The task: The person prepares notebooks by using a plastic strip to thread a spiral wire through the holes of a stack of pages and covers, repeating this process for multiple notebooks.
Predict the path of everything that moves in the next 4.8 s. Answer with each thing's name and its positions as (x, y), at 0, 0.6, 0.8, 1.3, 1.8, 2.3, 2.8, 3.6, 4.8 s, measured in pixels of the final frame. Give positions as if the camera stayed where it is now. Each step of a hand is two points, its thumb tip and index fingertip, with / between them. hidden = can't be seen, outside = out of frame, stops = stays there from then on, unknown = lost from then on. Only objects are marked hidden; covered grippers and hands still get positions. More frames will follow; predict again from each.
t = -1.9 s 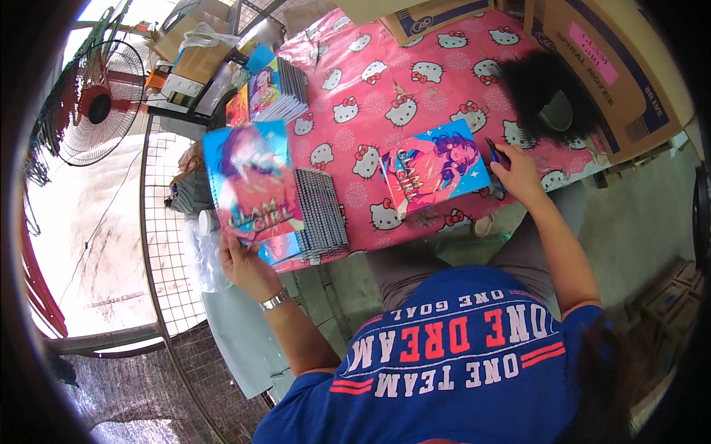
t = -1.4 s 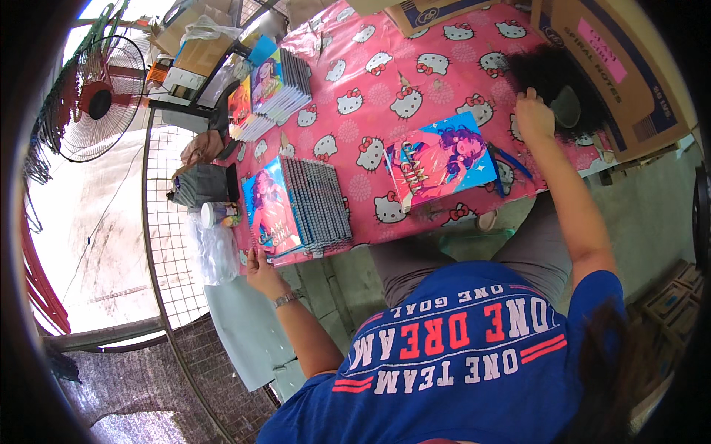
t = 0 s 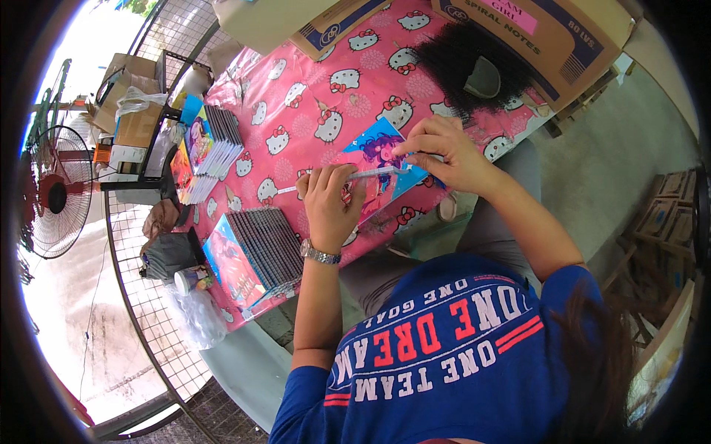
Glam Girl notebook: (350, 178) (352, 170) (352, 169) (356, 172) (358, 176) (359, 178) (357, 180) (368, 181) (379, 178)
dark green rubber pad: (483, 78) (483, 78) (483, 78) (483, 83) (398, 166) (392, 162) (382, 164) (373, 160) (348, 164)
black spiral wire: (428, 159) (429, 162) (432, 160) (436, 180) (430, 180) (434, 186) (423, 184) (407, 180) (393, 173)
left hand: (361, 183)/(354, 171) (383, 172)/(377, 158) (395, 173)/(392, 157) (391, 178)/(380, 166) (386, 188)/(369, 173) (383, 191)/(367, 171) (384, 187)/(360, 170) (371, 185)/(349, 172) (343, 183)/(331, 173)
right hand: (412, 164)/(399, 156) (416, 168)/(401, 151) (414, 172)/(403, 151) (487, 101)/(482, 81) (412, 173)/(386, 168) (403, 174)/(384, 154) (401, 161)/(368, 165) (385, 172)/(363, 164) (354, 164)/(340, 168)

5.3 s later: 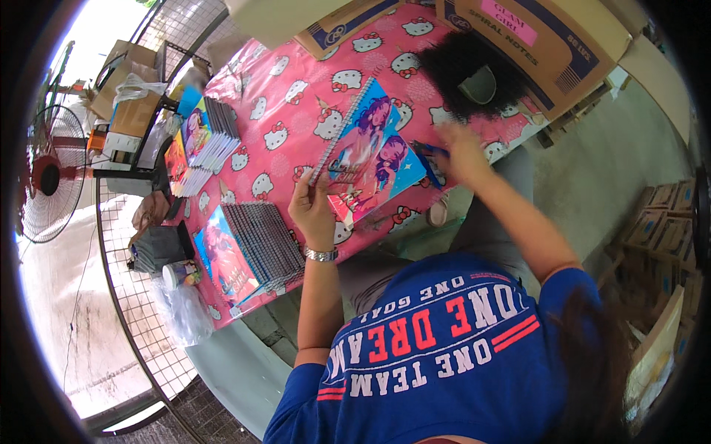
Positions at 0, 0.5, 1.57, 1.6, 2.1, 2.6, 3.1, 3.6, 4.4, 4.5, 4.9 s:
Glam Girl notebook: (355, 135) (365, 143) (366, 141) (366, 140) (198, 267) (224, 256) stops
Glam Girl notebook: (375, 181) (375, 181) (375, 181) (375, 181) (375, 181) (375, 181) (375, 181) (374, 166) (350, 173) (350, 172) (355, 166)
blue-handled pliers: (430, 160) (414, 152) (353, 208) (353, 209) (418, 151) (426, 155) stops
black spiral wire: (344, 124) (354, 132) (359, 130) (359, 130) hidden hidden hidden hidden hidden hidden hidden
black spiral wire: hidden hidden hidden hidden hidden hidden hidden (443, 98) (421, 160) (421, 161) (424, 168)
left hand: (324, 178)/(319, 170) (335, 182)/(328, 172) (336, 185)/(330, 170) (335, 185)/(329, 171) (180, 205)/(182, 202) (221, 258)/(208, 247) (214, 218)/(201, 205) (355, 140)/(354, 132) (363, 178)/(354, 168) (364, 178)/(354, 167) (391, 172)/(387, 158)
right hand: (440, 157)/(437, 127) (421, 178)/(418, 140) (383, 220)/(362, 192) (382, 221)/(361, 197) (432, 158)/(437, 140) (436, 100)/(439, 97) (439, 85)/(441, 80) (442, 106)/(435, 96) (411, 164)/(399, 155) (411, 167)/(401, 159) (409, 166)/(401, 147)

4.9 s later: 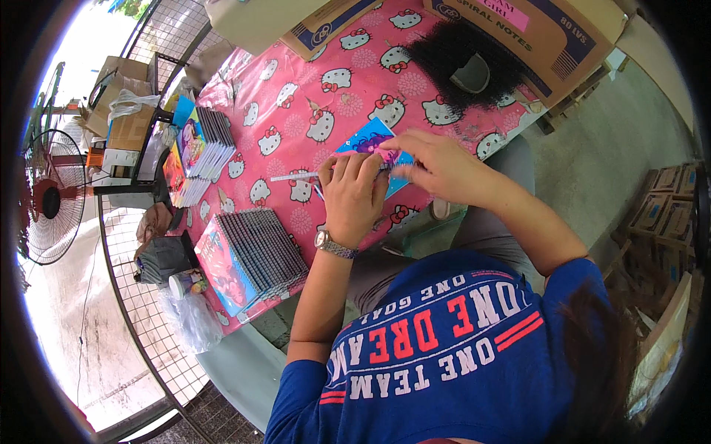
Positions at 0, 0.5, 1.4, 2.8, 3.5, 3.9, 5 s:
Glam Girl notebook: (340, 173) (336, 176) (348, 173) (357, 178) (367, 174) (341, 158) (357, 156)
blue-handled pliers: (414, 156) (414, 156) (414, 156) (414, 156) (414, 156) (414, 156) (345, 223)
dark green rubber pad: (471, 73) (456, 82) (382, 153) (346, 162) (329, 161) (474, 68) (474, 74)
black spiral wire: (417, 166) (415, 166) (410, 180) (393, 178) (379, 172) (326, 140) (343, 150)
left hand: (384, 172)/(378, 159) (367, 176)/(353, 167) (369, 184)/(351, 164) (348, 184)/(328, 168) (333, 180)/(320, 169) (303, 189)/(297, 180) (323, 209)/(317, 201)
right hand: (400, 166)/(391, 147) (454, 97)/(449, 72) (386, 172)/(374, 150) (362, 161)/(341, 166) (343, 164)/(333, 163) (449, 93)/(450, 64) (373, 240)/(348, 205)

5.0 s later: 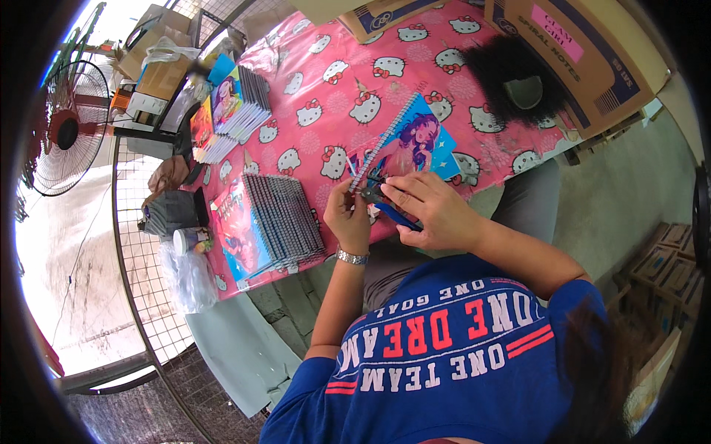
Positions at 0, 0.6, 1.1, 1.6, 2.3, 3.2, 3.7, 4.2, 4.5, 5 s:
Glam Girl notebook: (400, 144) (316, 160) (239, 229) stops
Glam Girl notebook: (431, 164) (431, 164) (431, 164) (431, 164) (390, 142) (382, 167) (380, 167) (389, 170) stops
blue-handled pliers: (388, 204) (413, 170) (468, 137) stops
dark green rubber pad: (524, 92) (524, 92) (524, 92) (524, 92) (524, 92) (524, 92) (524, 92) (441, 156) (429, 152) (431, 154)
black spiral wire: (387, 135) (272, 162) hidden hidden hidden hidden hidden hidden hidden hidden
black spiral wire: hidden hidden hidden hidden (478, 114) (456, 168) (455, 174) (462, 176) (453, 183) (463, 185)
left hand: (355, 189)/(351, 180) (273, 217)/(266, 212) (229, 272)/(223, 270) (314, 175)/(309, 161) (369, 142)/(369, 128) (400, 172)/(396, 157) (419, 177)/(414, 164) (409, 182)/(394, 168) (406, 185)/(395, 167) (407, 182)/(394, 160)
right hand: (404, 228)/(388, 188) (416, 192)/(403, 157) (474, 107)/(482, 98) (485, 91)/(487, 87) (471, 123)/(459, 109) (444, 174)/(430, 163) (443, 143)/(445, 129) (451, 162)/(425, 151) (441, 165)/(415, 159) (432, 169)/(408, 156)

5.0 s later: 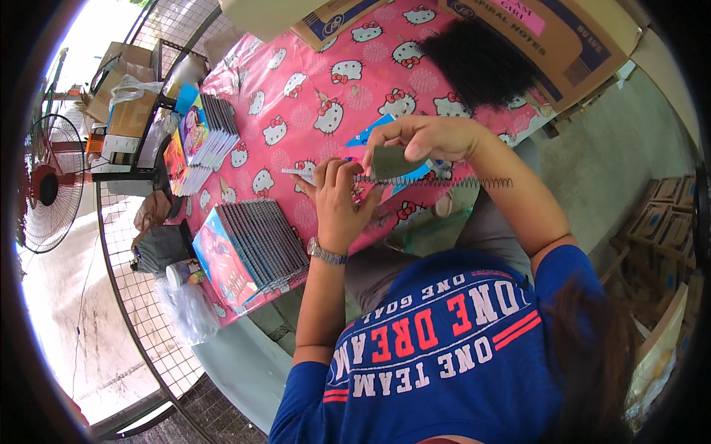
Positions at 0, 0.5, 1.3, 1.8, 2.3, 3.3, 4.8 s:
Glam Girl notebook: (355, 178) (350, 175) (355, 183) (365, 177) (371, 167) (370, 142) (227, 261)
blue-handled pliers: (435, 131) (435, 131) (435, 131) (435, 131) (435, 131) (363, 198) (436, 132)
dark green rubber pad: (392, 161) (365, 162) (346, 177) (321, 160) (342, 126) (493, 73) (493, 73)
black spiral wire: (435, 182) (409, 181) (398, 186) (377, 174) (371, 162) (357, 136) hidden
left hand: (378, 188)/(361, 168) (366, 186)/(344, 170) (359, 191)/(333, 177) (326, 184)/(307, 166) (332, 175)/(321, 168) (325, 179)/(321, 170) (221, 254)/(205, 240)
right hand: (397, 174)/(373, 163) (382, 172)/(363, 162) (363, 180)/(347, 175) (334, 163)/(321, 164) (359, 129)/(355, 120) (382, 220)/(365, 176) (458, 81)/(459, 78)

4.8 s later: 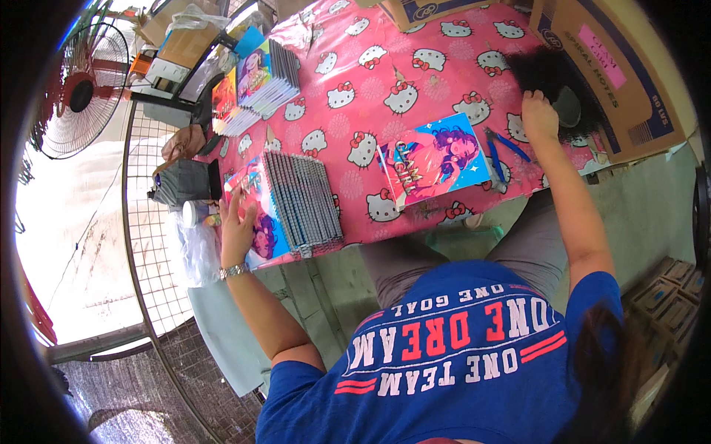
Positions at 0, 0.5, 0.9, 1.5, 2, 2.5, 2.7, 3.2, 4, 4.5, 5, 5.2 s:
Glam Girl notebook: (434, 160) (434, 160) (435, 158) (417, 152) (405, 165) (407, 165) (411, 162) (416, 161) (420, 166) (420, 160) stops
dark green rubber pad: (568, 107) (568, 107) (568, 107) (568, 107) (568, 107) (568, 107) (568, 107) (568, 107) (491, 158) (474, 162) (467, 156) (459, 145)
black spiral wire: hidden hidden (519, 117) (507, 147) (493, 179) (487, 177) (486, 179) (489, 181) (481, 191) (478, 191) (476, 186) (466, 176)
left hand: (252, 205)/(238, 186) (299, 154)/(292, 131) (424, 132)/(422, 121) (418, 153)/(423, 137) (437, 176)/(436, 166) (442, 178)/(441, 165) (445, 172)/(443, 161) (457, 174)/(457, 158) (440, 185)/(430, 166) (440, 179)/(433, 156) (436, 179)/(425, 158) (431, 171)/(416, 151)
right hand: (529, 103)/(531, 100) (535, 94)/(535, 78) (518, 117)/(514, 108) (477, 170)/(479, 136) (469, 174)/(458, 165) (469, 176)/(454, 164) (468, 175)/(459, 156) (470, 174)/(468, 151) (482, 175)/(453, 158) (470, 183)/(447, 161) (463, 175)/(446, 153) (457, 168)/(446, 146)

